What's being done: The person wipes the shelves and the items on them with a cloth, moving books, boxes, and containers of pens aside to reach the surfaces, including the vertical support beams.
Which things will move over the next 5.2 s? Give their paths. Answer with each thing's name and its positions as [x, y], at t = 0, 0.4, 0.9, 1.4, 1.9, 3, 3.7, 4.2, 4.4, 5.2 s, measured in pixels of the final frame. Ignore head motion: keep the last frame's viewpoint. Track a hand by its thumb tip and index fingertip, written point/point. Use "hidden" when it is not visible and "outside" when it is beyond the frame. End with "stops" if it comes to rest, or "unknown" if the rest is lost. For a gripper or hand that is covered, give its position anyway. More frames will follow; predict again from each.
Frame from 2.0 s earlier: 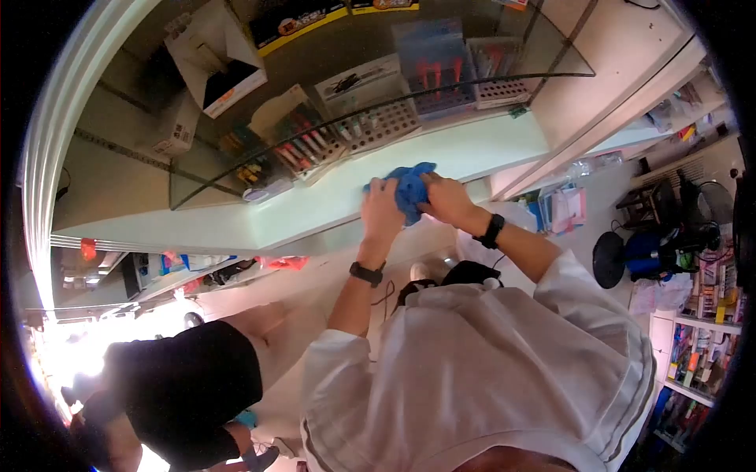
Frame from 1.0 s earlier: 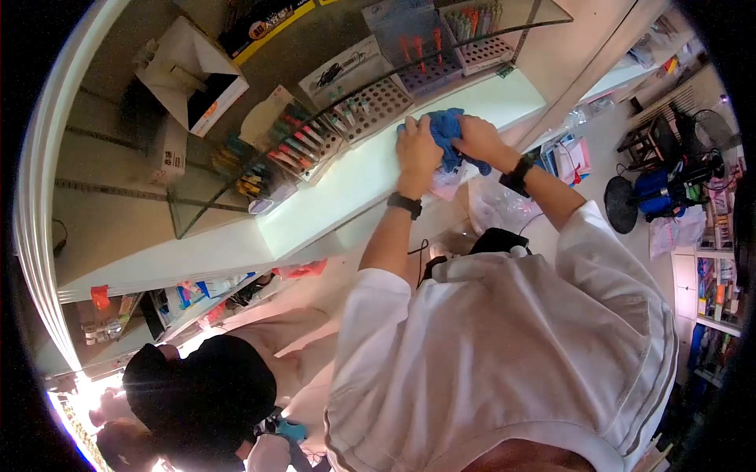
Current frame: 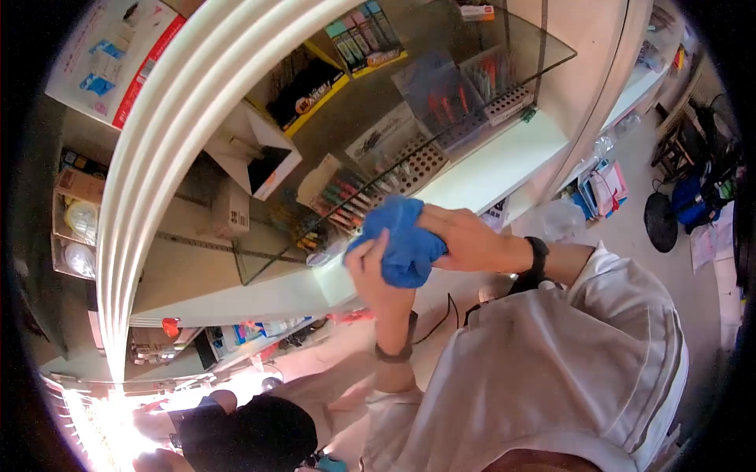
blue cleaning cloth: [402, 240] [411, 114] [525, 64] [464, 115] [443, 91] [415, 133] [410, 131] [366, 144] [358, 160] [313, 186]
left hand: [417, 253]/[385, 230] [407, 152]/[387, 124] [515, 71]/[504, 51] [463, 142]/[444, 110] [445, 82]/[412, 71] [409, 157]/[386, 136] [398, 158]/[384, 146] [353, 173]/[341, 167] [348, 192]/[333, 178] [293, 186]/[280, 176]
right hand: [430, 259]/[414, 224] [441, 121]/[418, 92] [541, 73]/[534, 47] [497, 125]/[482, 103] [449, 71]/[436, 62] [434, 126]/[429, 116] [425, 120]/[416, 115] [370, 126]/[358, 117] [370, 139]/[363, 135] [301, 162]/[304, 159]

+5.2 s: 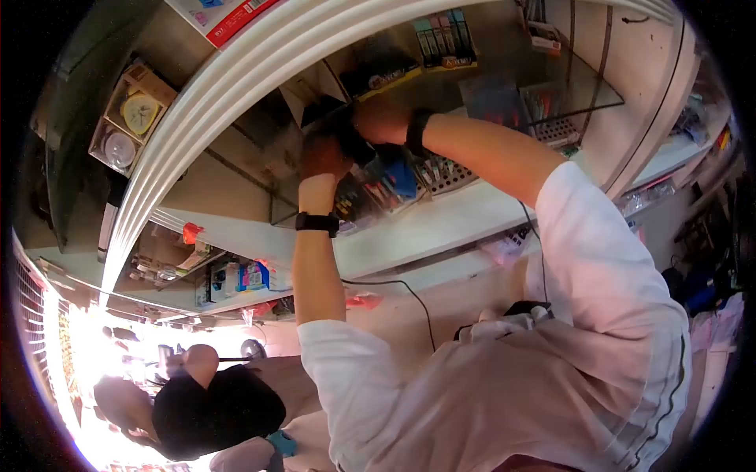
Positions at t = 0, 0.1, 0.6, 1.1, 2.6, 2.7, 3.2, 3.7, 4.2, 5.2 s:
blue cleaning cloth: [367, 151] [370, 157] [433, 143] [448, 149] [480, 216] [498, 211] [558, 190] [496, 205] [545, 179] [490, 216]
left hand: [351, 145]/[340, 133] [354, 161]/[345, 150] [410, 141]/[401, 136] [426, 166]/[422, 159] [489, 241]/[479, 220] [504, 239]/[496, 214] [552, 220]/[558, 195] [496, 233]/[493, 214] [538, 203]/[541, 179] [489, 242]/[485, 221]
right hand: [363, 128]/[366, 127] [369, 135]/[371, 131] [434, 119]/[431, 111] [465, 132]/[462, 125] [503, 242]/[494, 218] [519, 237]/[512, 212] [570, 222]/[571, 200] [518, 224]/[518, 217] [563, 198]/[558, 186] [507, 233]/[503, 218]

